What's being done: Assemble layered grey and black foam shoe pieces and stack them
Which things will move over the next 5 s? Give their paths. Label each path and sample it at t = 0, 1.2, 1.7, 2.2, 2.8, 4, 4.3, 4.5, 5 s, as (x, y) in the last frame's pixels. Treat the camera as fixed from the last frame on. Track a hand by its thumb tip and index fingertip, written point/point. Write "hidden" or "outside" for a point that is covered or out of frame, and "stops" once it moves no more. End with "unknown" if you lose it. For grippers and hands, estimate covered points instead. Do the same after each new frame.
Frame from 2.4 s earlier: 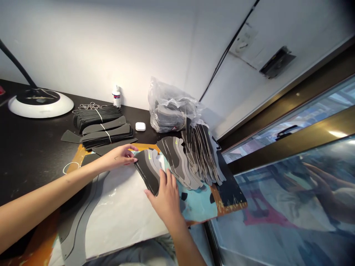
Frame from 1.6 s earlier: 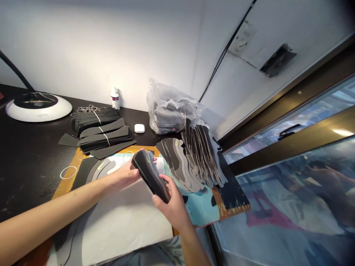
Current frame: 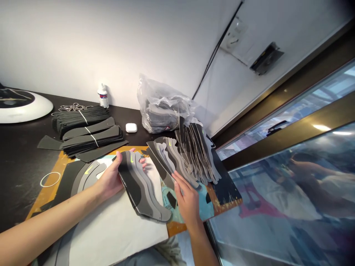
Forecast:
stack of grey and black foam shoe pieces: (140, 186) (140, 188) (136, 184) (134, 186) (138, 194) (135, 186) (138, 192) stops
grey and black foam shoe piece: (165, 163) (168, 158) (136, 178) hidden hidden hidden hidden hidden hidden
left hand: (123, 149)/(135, 150) (124, 151)/(135, 150) (120, 150)/(137, 151) (123, 152)/(135, 148) (132, 161)/(136, 150) (128, 154)/(134, 150) (129, 158)/(133, 152) stops
right hand: (179, 182)/(172, 173) (176, 178)/(172, 172) (146, 211)/(142, 204) (141, 214)/(139, 215) (165, 182)/(168, 174) (139, 219)/(136, 211) (161, 187)/(162, 178) (173, 177)/(172, 168) (174, 175)/(173, 170)

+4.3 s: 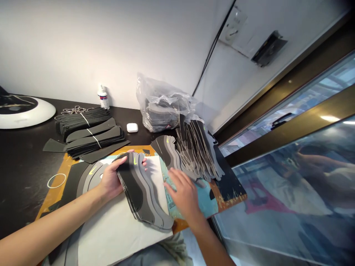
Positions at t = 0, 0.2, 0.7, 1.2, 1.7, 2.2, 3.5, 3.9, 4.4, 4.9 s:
grey and black foam shoe piece: hidden (169, 155) (169, 155) (169, 155) (170, 155) (163, 156) (139, 186) hidden hidden hidden
left hand: (131, 158)/(135, 152) (131, 158)/(135, 151) (131, 158)/(135, 150) (128, 155)/(134, 151) (127, 154)/(134, 150) (123, 153)/(134, 150) (130, 164)/(138, 149) (130, 163)/(137, 149) (119, 150)/(137, 150) (124, 155)/(135, 145)
right hand: (164, 185)/(164, 177) (175, 175)/(175, 167) (177, 173)/(175, 169) (180, 171)/(176, 166) (183, 171)/(179, 161) (179, 181)/(170, 170) (152, 218)/(150, 197) (179, 171)/(176, 166) (155, 216)/(144, 206) (149, 224)/(142, 216)

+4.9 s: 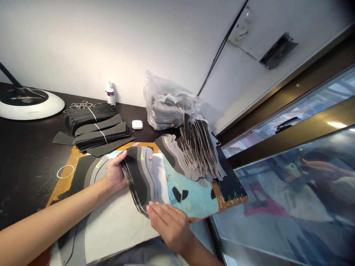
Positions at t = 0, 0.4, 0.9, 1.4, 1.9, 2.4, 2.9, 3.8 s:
grey and black foam shoe piece: hidden (172, 154) (172, 154) (172, 149) (141, 174) hidden hidden hidden
grey and black foam shoe piece: hidden hidden hidden hidden (175, 153) (175, 153) (175, 149) (141, 179)
left hand: (130, 150)/(140, 141) (135, 159)/(143, 143) (134, 161)/(141, 146) (135, 156)/(141, 146) (122, 146)/(139, 143) (136, 154)/(140, 143) (135, 153)/(140, 143) (127, 149)/(139, 142)
right hand: (152, 217)/(146, 209) (154, 218)/(146, 209) (176, 174)/(177, 165) (187, 170)/(184, 167) (147, 211)/(147, 209) (140, 210)/(144, 207) (182, 166)/(179, 162) (149, 220)/(147, 209)

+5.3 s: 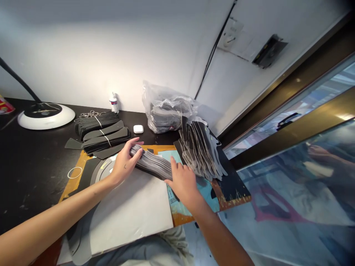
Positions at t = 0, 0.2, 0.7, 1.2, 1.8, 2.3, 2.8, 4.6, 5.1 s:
stack of grey and black foam shoe pieces: (154, 164) (156, 163) (156, 162) (167, 155) (171, 158) stops
stack of grey and black foam shoe pieces: hidden hidden hidden (204, 145) (206, 142) (217, 138) (145, 154) hidden (137, 148)
left hand: (143, 149)/(141, 139) (147, 145)/(142, 140) (148, 142)/(145, 138) (175, 138)/(173, 136) (170, 154)/(176, 148) (166, 152)/(170, 151) (147, 146)/(155, 146) unknown
right hand: (164, 179)/(170, 159) (172, 179)/(176, 170) (166, 178)/(174, 171) (170, 165)/(177, 157) (204, 154)/(215, 148) (224, 153)/(224, 148) (146, 188)/(150, 168) unknown

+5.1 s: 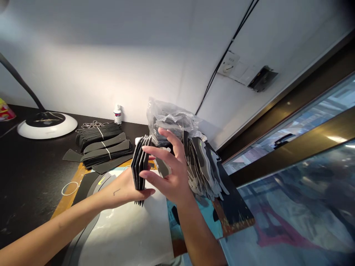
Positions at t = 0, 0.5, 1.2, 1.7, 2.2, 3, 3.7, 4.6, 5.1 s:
stack of grey and black foam shoe pieces: (142, 166) (143, 165) (141, 164) (140, 164) (127, 160) (136, 174) (141, 182) stops
left hand: (154, 187)/(154, 169) (153, 187)/(150, 177) (151, 184)/(151, 171) (149, 180)/(154, 163) (138, 174)/(146, 152) (132, 158)/(144, 159) (127, 156)/(147, 163) stops
right hand: (138, 171)/(144, 150) (146, 161)/(158, 153) (139, 162)/(143, 148) (139, 159)/(137, 142) (129, 180)/(156, 136) (146, 197)/(161, 169) (202, 181)/(200, 165) (173, 183)/(180, 169) (208, 166)/(211, 163)

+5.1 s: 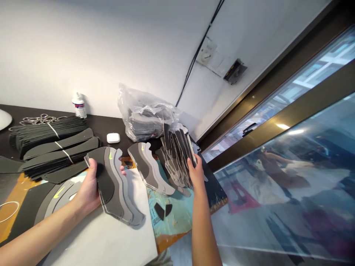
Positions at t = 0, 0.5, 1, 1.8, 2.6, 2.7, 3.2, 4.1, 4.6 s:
stack of grey and black foam shoe pieces: (115, 185) (113, 186) (111, 180) (114, 184) (113, 182) (113, 181) (111, 180) (118, 187) (112, 177)
grey and black foam shoe piece: (191, 150) (201, 149) (112, 175) hidden hidden hidden hidden hidden hidden
left hand: (95, 158)/(119, 163) (94, 160)/(120, 161) (89, 162)/(123, 160) (94, 162)/(121, 162) (96, 161)/(122, 161) (94, 161)/(123, 161) (99, 164)/(123, 164) (102, 164)/(124, 165) (99, 161)/(125, 166)
right hand: (189, 159)/(191, 155) (204, 161)/(206, 155) (123, 205)/(116, 193) (178, 164)/(183, 156) (142, 203)/(129, 187) (132, 212)/(118, 197) (124, 215)/(119, 193) (143, 185)/(143, 172) (108, 205)/(110, 189)

